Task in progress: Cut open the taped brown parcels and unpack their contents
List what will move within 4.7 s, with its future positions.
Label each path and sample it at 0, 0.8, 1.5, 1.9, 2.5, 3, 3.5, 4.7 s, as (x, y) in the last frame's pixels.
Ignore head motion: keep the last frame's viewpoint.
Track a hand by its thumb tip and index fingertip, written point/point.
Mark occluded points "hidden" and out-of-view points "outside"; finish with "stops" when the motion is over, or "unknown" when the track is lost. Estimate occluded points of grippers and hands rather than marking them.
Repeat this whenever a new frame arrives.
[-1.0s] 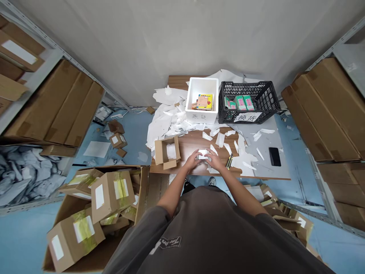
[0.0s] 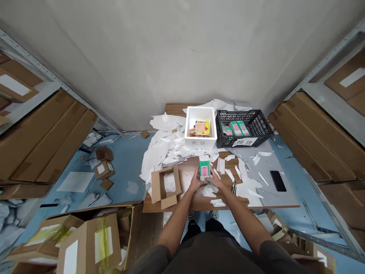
green and pink product box: (205, 168) (238, 127) (247, 122) stops
small open cardboard box: (167, 185) (167, 185) (167, 185) (167, 185) (172, 185) (178, 183) (276, 186) hidden
left hand: (208, 182)/(199, 165) (249, 135)/(239, 122) (238, 135)/(231, 126) (205, 160)/(201, 149) (171, 205)/(171, 195) (173, 200)/(175, 197) (266, 205)/(266, 203) (352, 270)/outside

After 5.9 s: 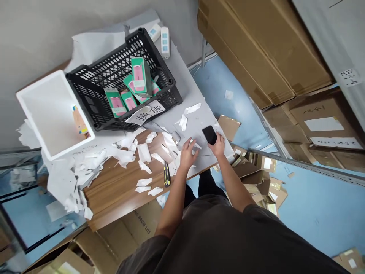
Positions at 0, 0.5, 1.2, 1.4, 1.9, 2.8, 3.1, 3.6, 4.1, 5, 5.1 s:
yellow-taped brown parcel: outside outside outside outside outside outside outside outside (82, 272) (87, 266) (86, 266)
left hand: (197, 150)/(196, 140) (198, 150)/(196, 140) (198, 149)/(196, 139) (197, 149)/(196, 139) (188, 152)/(185, 142) outside outside outside outside outside outside
right hand: (209, 142)/(216, 132) (209, 143)/(213, 134) (213, 141)/(219, 132) (213, 134)/(219, 128) (208, 140)/(211, 130) outside/(68, 273) outside outside outside (90, 264)/outside (89, 265)/outside

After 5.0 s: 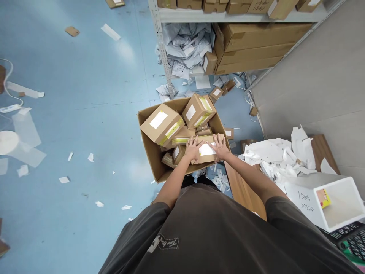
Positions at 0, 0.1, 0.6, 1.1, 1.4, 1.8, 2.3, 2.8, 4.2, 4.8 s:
yellow-taped brown parcel: (206, 150) (206, 150) (211, 153) (263, 188) (268, 208) (273, 209) (270, 207) (275, 207) (269, 207) (279, 211)
left hand: (197, 162)/(204, 141) (197, 162)/(205, 141) (206, 161)/(212, 143) (260, 190)/(275, 179) (265, 211)/(276, 202) (266, 201)/(272, 190) (252, 210)/(268, 207) (257, 210)/(272, 209) (278, 204)/(280, 190) (290, 203)/(286, 192)
right hand: (214, 162)/(207, 141) (215, 162)/(207, 141) (221, 166)/(214, 145) (257, 202)/(273, 185) (256, 220)/(272, 207) (266, 215)/(279, 208) (269, 220)/(272, 221) (263, 219)/(274, 215) unknown

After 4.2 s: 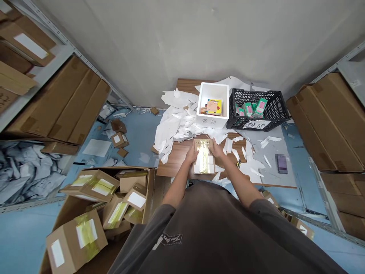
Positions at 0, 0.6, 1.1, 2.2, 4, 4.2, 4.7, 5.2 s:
yellow-taped brown parcel: (204, 157) (203, 155) (202, 144) (198, 153) stops
yellow and black utility knife: (237, 165) (237, 165) (237, 165) (236, 167) (202, 148) (204, 153) (213, 174) (218, 155)
left hand: (200, 151)/(193, 141) (194, 146)/(191, 141) (199, 159)/(195, 147) (195, 163)/(189, 141) (196, 165)/(195, 144) stops

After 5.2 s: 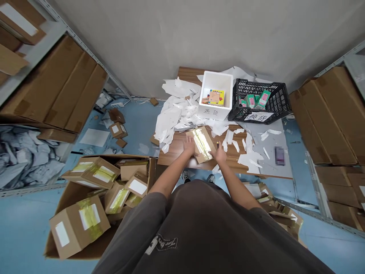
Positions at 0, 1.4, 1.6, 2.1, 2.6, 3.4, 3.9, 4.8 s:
yellow-taped brown parcel: (201, 145) (196, 149) (197, 150) (198, 150) stops
yellow and black utility knife: (218, 146) (218, 162) (219, 164) (225, 162) (216, 156) (245, 158) hidden hidden
left hand: (198, 156)/(194, 138) (201, 166)/(206, 149) (203, 167)/(207, 151) (206, 154)/(205, 140) (206, 152)/(206, 142) (206, 150)/(206, 142) (199, 152)/(197, 140) (195, 162)/(204, 159)
right hand: (208, 152)/(220, 142) (216, 162)/(216, 165) (218, 162)/(219, 166) (224, 155)/(221, 161) (219, 159)/(219, 156) (240, 158)/(241, 157) unknown

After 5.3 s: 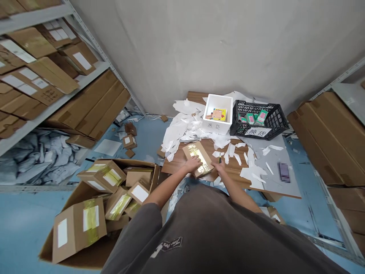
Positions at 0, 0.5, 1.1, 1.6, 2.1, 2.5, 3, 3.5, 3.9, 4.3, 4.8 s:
yellow and black utility knife: (220, 161) (219, 151) (219, 167) (220, 170) (221, 173) (221, 176) (221, 170) (216, 164) (220, 162) (216, 165) (216, 164)
left hand: (198, 169)/(202, 164) (205, 171)/(206, 158) (204, 172)/(207, 157) (204, 173)/(207, 157) (204, 172)/(207, 158) (206, 169)/(207, 156) (205, 161)/(205, 146) (204, 159)/(206, 149) stops
right hand: (210, 160)/(215, 159) (215, 151)/(217, 151) (215, 164)/(218, 170) unknown

